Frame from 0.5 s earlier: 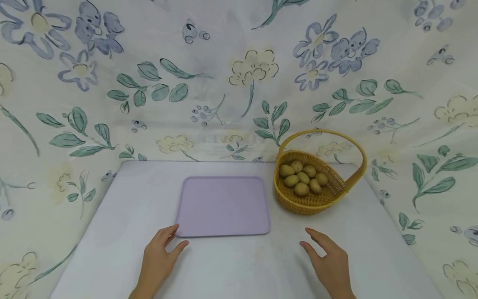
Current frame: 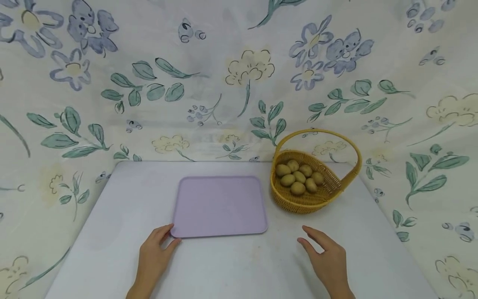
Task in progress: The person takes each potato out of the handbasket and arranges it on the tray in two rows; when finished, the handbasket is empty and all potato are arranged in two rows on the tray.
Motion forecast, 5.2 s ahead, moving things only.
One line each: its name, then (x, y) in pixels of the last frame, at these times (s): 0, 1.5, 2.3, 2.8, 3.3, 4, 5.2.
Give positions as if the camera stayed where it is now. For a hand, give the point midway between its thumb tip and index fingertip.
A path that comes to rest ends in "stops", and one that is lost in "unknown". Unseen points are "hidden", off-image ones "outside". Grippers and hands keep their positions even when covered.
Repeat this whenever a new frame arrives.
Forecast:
right hand: (296, 234) (311, 194) (307, 183) (305, 177) (299, 176) (292, 171) (282, 173)

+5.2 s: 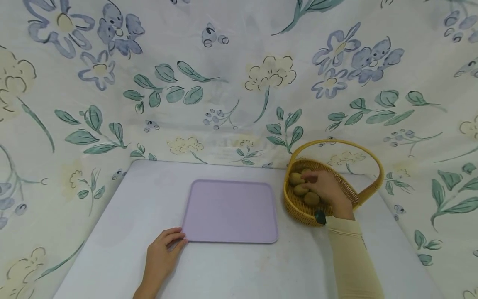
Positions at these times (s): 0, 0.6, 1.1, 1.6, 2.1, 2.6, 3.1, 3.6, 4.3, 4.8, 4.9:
right hand: (297, 181) (297, 185) (298, 186) (297, 187) (294, 190) (293, 191) (292, 192) (292, 192) (300, 185) stops

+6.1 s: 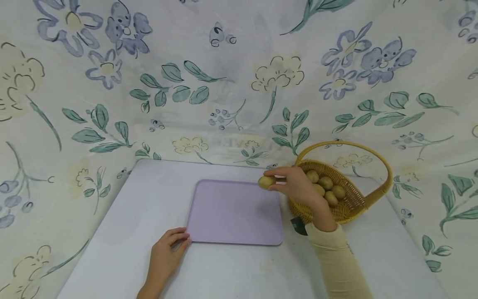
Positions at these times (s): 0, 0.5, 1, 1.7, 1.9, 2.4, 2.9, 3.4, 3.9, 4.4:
small yellow-brown potato: (267, 182) (251, 183) (236, 186) (221, 189) (218, 188) (210, 190) (209, 190) (206, 188) stops
right hand: (262, 183) (246, 183) (231, 185) (215, 188) (211, 188) (204, 188) (202, 188) (200, 186) stops

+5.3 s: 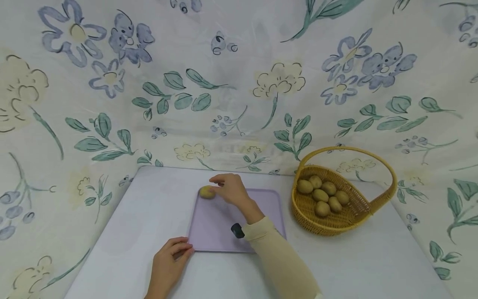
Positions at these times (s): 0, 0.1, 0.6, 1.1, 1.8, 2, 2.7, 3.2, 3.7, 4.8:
right hand: (205, 186) (206, 185) (222, 181) (253, 181) (298, 182) (307, 181) (313, 183) (311, 189) (311, 198) (310, 206)

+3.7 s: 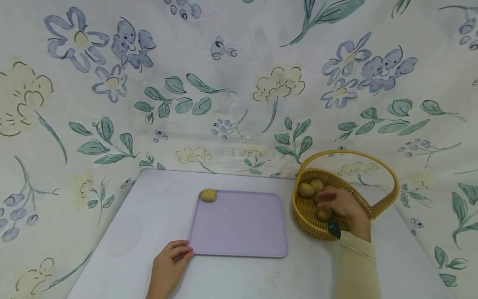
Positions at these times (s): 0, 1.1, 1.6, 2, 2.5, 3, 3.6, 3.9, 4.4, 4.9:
small yellow-brown potato: (324, 213) (322, 215) (321, 216) (319, 215) (318, 206) (318, 205) (318, 215) (315, 214) (298, 211) (275, 208)
right hand: (312, 201) (311, 209) (310, 213) (308, 212) (307, 202) (309, 201) (308, 210) (304, 210) (288, 208) (266, 206)

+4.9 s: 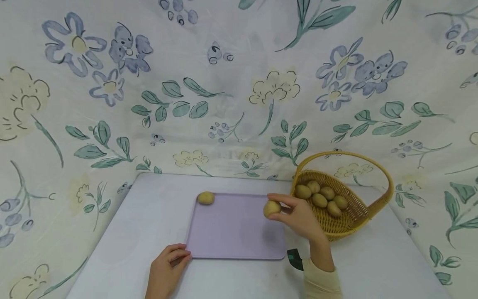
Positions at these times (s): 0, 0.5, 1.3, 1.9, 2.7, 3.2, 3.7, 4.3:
small yellow-brown potato: (272, 209) (251, 205) (231, 201) (224, 200) stops
right hand: (264, 208) (243, 204) (223, 198) (214, 197) (211, 197) (210, 199) (210, 196) (213, 191)

